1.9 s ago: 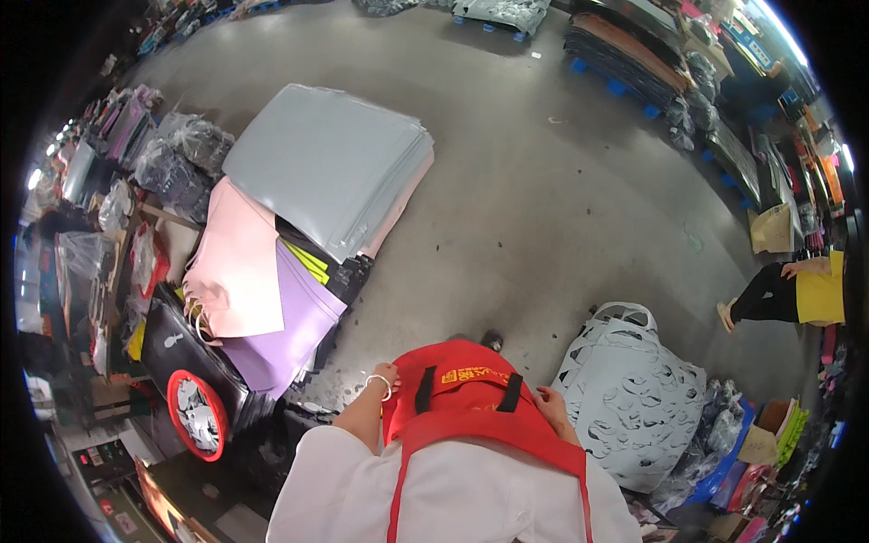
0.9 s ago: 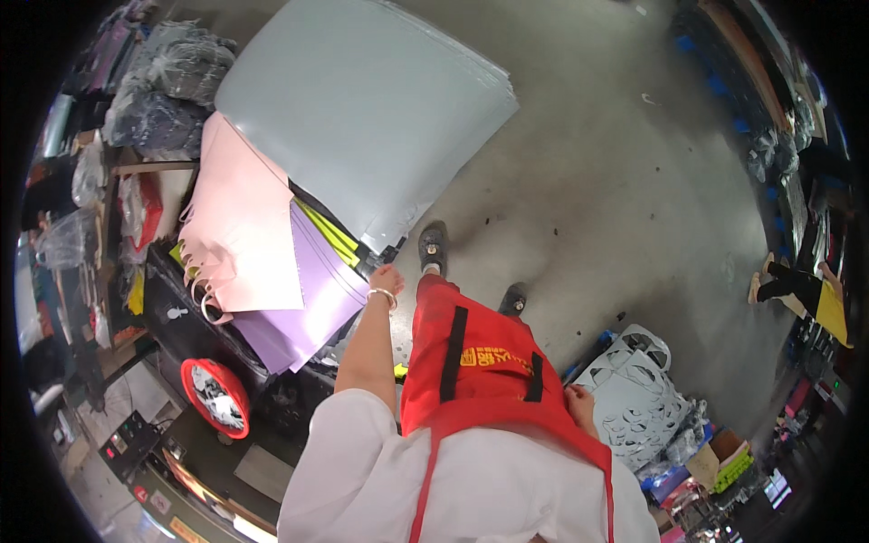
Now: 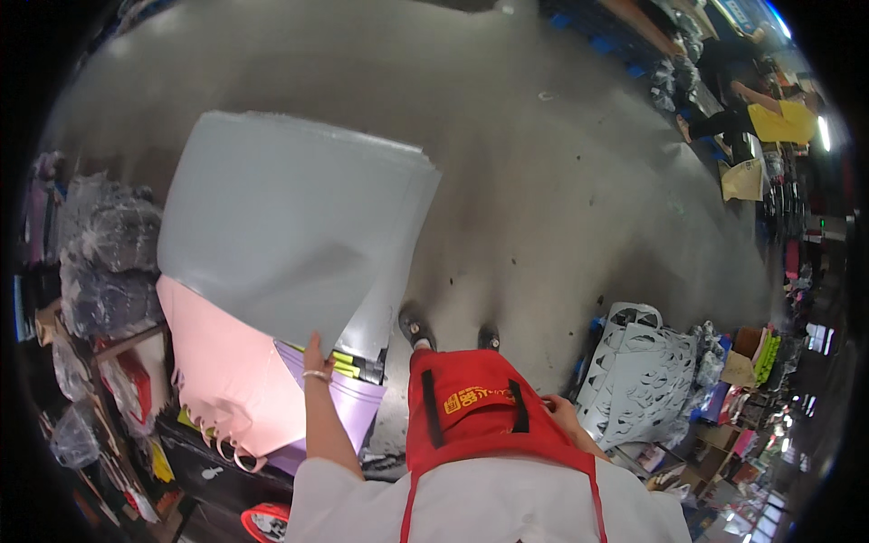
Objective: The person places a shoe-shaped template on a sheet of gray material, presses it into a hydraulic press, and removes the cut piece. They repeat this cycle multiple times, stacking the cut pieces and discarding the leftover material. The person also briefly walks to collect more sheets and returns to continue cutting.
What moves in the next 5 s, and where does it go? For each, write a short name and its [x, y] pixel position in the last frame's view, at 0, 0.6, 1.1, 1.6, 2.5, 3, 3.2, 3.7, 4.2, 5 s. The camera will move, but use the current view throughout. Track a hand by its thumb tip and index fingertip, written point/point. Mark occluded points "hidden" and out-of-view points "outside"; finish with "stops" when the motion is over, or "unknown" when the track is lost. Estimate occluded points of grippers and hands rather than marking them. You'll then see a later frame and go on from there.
large gray material sheet: [282, 228] [325, 224] [530, 306] [592, 456] [352, 519] outside outside outside outside outside
left hand: [313, 330]/[321, 334] [405, 325]/[397, 308] [550, 394]/[530, 376] [538, 516]/[523, 516] outside/[471, 538] outside outside outside outside outside
right hand: [539, 406]/[540, 399] [525, 351]/[518, 348] [587, 344]/[563, 339] [596, 529]/[594, 524] outside outside outside outside outside outside

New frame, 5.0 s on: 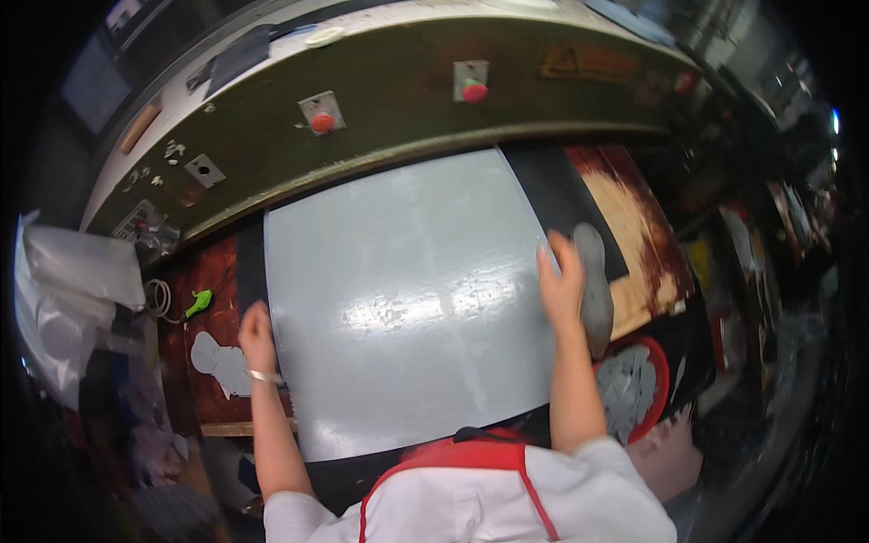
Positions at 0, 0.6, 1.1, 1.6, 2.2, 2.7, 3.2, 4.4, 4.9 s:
large gray material sheet: [407, 301] [399, 276] [441, 257] [436, 243] [413, 262] [422, 252] [422, 261] [407, 203] [407, 203]
shoe-shaped cutting template: [593, 288] [593, 288] [593, 288] [593, 288] [593, 288] [589, 276] [591, 260] [300, 227] [300, 227]
green air blow gun: [200, 303] [200, 303] [193, 310] [153, 398] hidden hidden hidden hidden hidden
sliding wooden press table: [421, 305] [421, 305] [421, 305] [421, 305] [421, 305] [421, 305] [421, 305] [348, 289] [353, 245]
left hand: [259, 314]/[257, 304] [294, 340]/[283, 327] [236, 303]/[222, 297] [148, 420]/[151, 415] [316, 362]/[295, 331] [312, 352]/[293, 328] [329, 363]/[310, 336] [303, 285]/[295, 258] [304, 256]/[303, 258]
right hand: [536, 256]/[546, 240] [462, 293]/[463, 255] [454, 281]/[460, 260] [406, 284]/[404, 260] [514, 314]/[529, 291] [559, 338]/[591, 291] [576, 322]/[605, 287] [398, 210]/[426, 175] [496, 101]/[544, 95]

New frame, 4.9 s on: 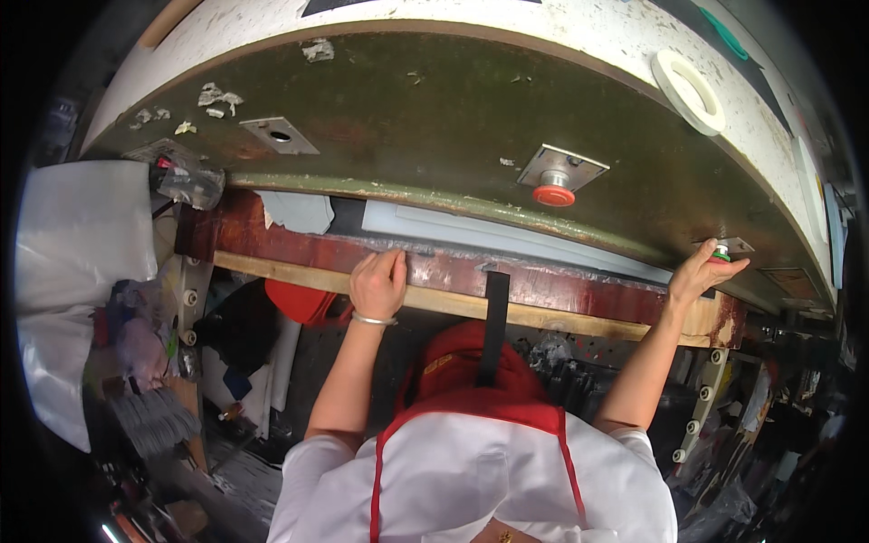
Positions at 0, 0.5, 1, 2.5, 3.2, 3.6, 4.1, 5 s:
large gray material sheet: [523, 244] [523, 244] [523, 244] [523, 244] [523, 244] [542, 284] [522, 293] [533, 216]
shoe-shaped cutting template: [428, 281] [428, 281] [428, 281] [428, 281] [428, 281] [502, 270] [566, 291] [570, 221]
sliding wooden press table: [468, 278] [421, 261] [402, 323] [526, 251] [505, 291] [491, 336] [491, 336] [546, 236]
left hand: [402, 259]/[398, 258] [429, 241]/[426, 244] [398, 305]/[395, 293] [416, 248]/[413, 254] [417, 312]/[408, 320] [450, 367]/[448, 319] [425, 401]/[432, 359] [439, 246]/[441, 231]
right hand: [708, 239]/[743, 263] [495, 386]/[489, 368] [490, 295]/[529, 249] [694, 182]/[741, 206] [586, 307]/[589, 301] [487, 333]/[519, 280] [549, 359]/[593, 308] [675, 168]/[735, 189]

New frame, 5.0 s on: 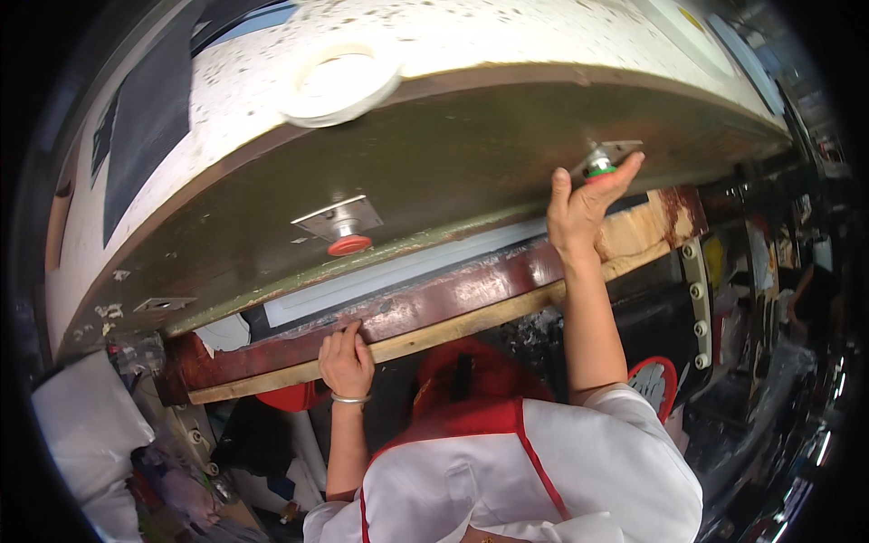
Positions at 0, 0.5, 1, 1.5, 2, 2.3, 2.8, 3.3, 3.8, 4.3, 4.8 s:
large gray material sheet: [421, 265] [421, 265] [421, 265] [451, 345] [432, 308] [432, 308] [432, 308] [432, 308] [454, 337] [454, 338] [427, 329]
shoe-shaped cutting template: [470, 263] [455, 234] [447, 269] [515, 310] [505, 260] [497, 239] [497, 239] [497, 239] [505, 306] [546, 290] [539, 261]
sliding wooden press table: [441, 299] [457, 305] [486, 348] [463, 375] [454, 355] [443, 317] [485, 280] [492, 305] [470, 354] [470, 354] [452, 357]
left hand: [360, 336]/[356, 323] [358, 348]/[359, 346] [342, 392]/[337, 383] [339, 429]/[319, 408] [319, 385]/[302, 361] [348, 370]/[342, 356] [323, 333]/[324, 333] [351, 382]/[351, 385] [385, 397]/[367, 367] [381, 418]/[364, 389] [372, 428]/[366, 414]
right hand: [551, 169]/[632, 157] [501, 317]/[505, 304] [456, 328]/[472, 275] [517, 380]/[548, 326] [505, 296]/[554, 239] [557, 151]/[628, 138] [496, 257]/[525, 225] [503, 312]/[517, 298] [498, 363]/[527, 321] [541, 344]/[574, 299] [534, 300]/[582, 264]

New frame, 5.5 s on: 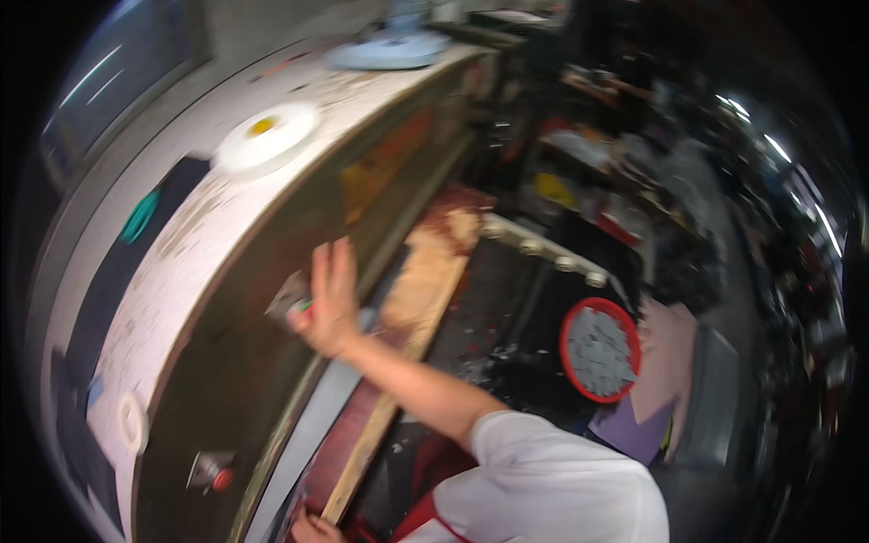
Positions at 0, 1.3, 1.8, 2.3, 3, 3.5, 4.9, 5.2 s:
large gray material sheet: [310, 428] [368, 469] [386, 463] [406, 465] [405, 469] [412, 467] [395, 471] [398, 486]
shoe-shaped cutting template: hidden [389, 377] [450, 362] [511, 328] stops
sliding wooden press table: [367, 394] [375, 426] stops
bunch of gray cut shoe pieces: hidden hidden hidden hidden [391, 422] [271, 473] [335, 514] outside
left hand: [310, 515]/[300, 507] [449, 518]/[429, 510] [474, 521]/[469, 498] [503, 516]/[483, 498] [384, 440]/[381, 429] [487, 493]/[497, 465] [331, 532]/[313, 518] outside
right hand: [290, 313]/[326, 249] [425, 414]/[416, 374] [487, 390]/[473, 345] [515, 402]/[501, 372] [523, 426]/[513, 423] [531, 475]/[511, 465] [503, 485]/[480, 488] [503, 506]/[483, 493]

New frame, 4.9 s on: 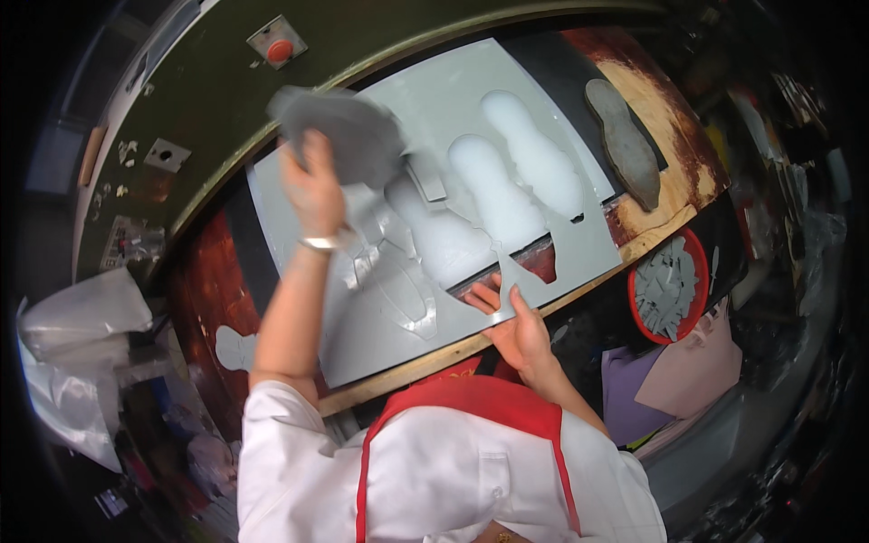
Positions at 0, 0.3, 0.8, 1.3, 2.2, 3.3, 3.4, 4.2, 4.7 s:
large gray material sheet: [428, 204] [416, 223] [417, 219] [403, 216] [402, 219] [413, 182] [418, 180] [405, 200] [430, 191]
bunch of gray cut shoe pieces: [339, 136] [217, 114] [255, 148] [373, 269] [158, 229] [124, 321] [125, 322] hidden hidden
left hand: [319, 141]/[317, 133] [187, 130]/[176, 112] [232, 157]/[231, 138] [387, 313]/[402, 291] [155, 256]/[140, 242] [126, 336]/[114, 329] [135, 339]/[120, 333] [346, 344]/[316, 331] [314, 329]/[302, 316]
right hand: [515, 286]/[490, 277] [497, 307]/[489, 286] [455, 341]/[453, 300] [435, 323]/[416, 304] [423, 347]/[414, 328] [571, 271]/[555, 259] [585, 262]/[571, 250] [628, 207]/[626, 203] [640, 218]/[657, 187]

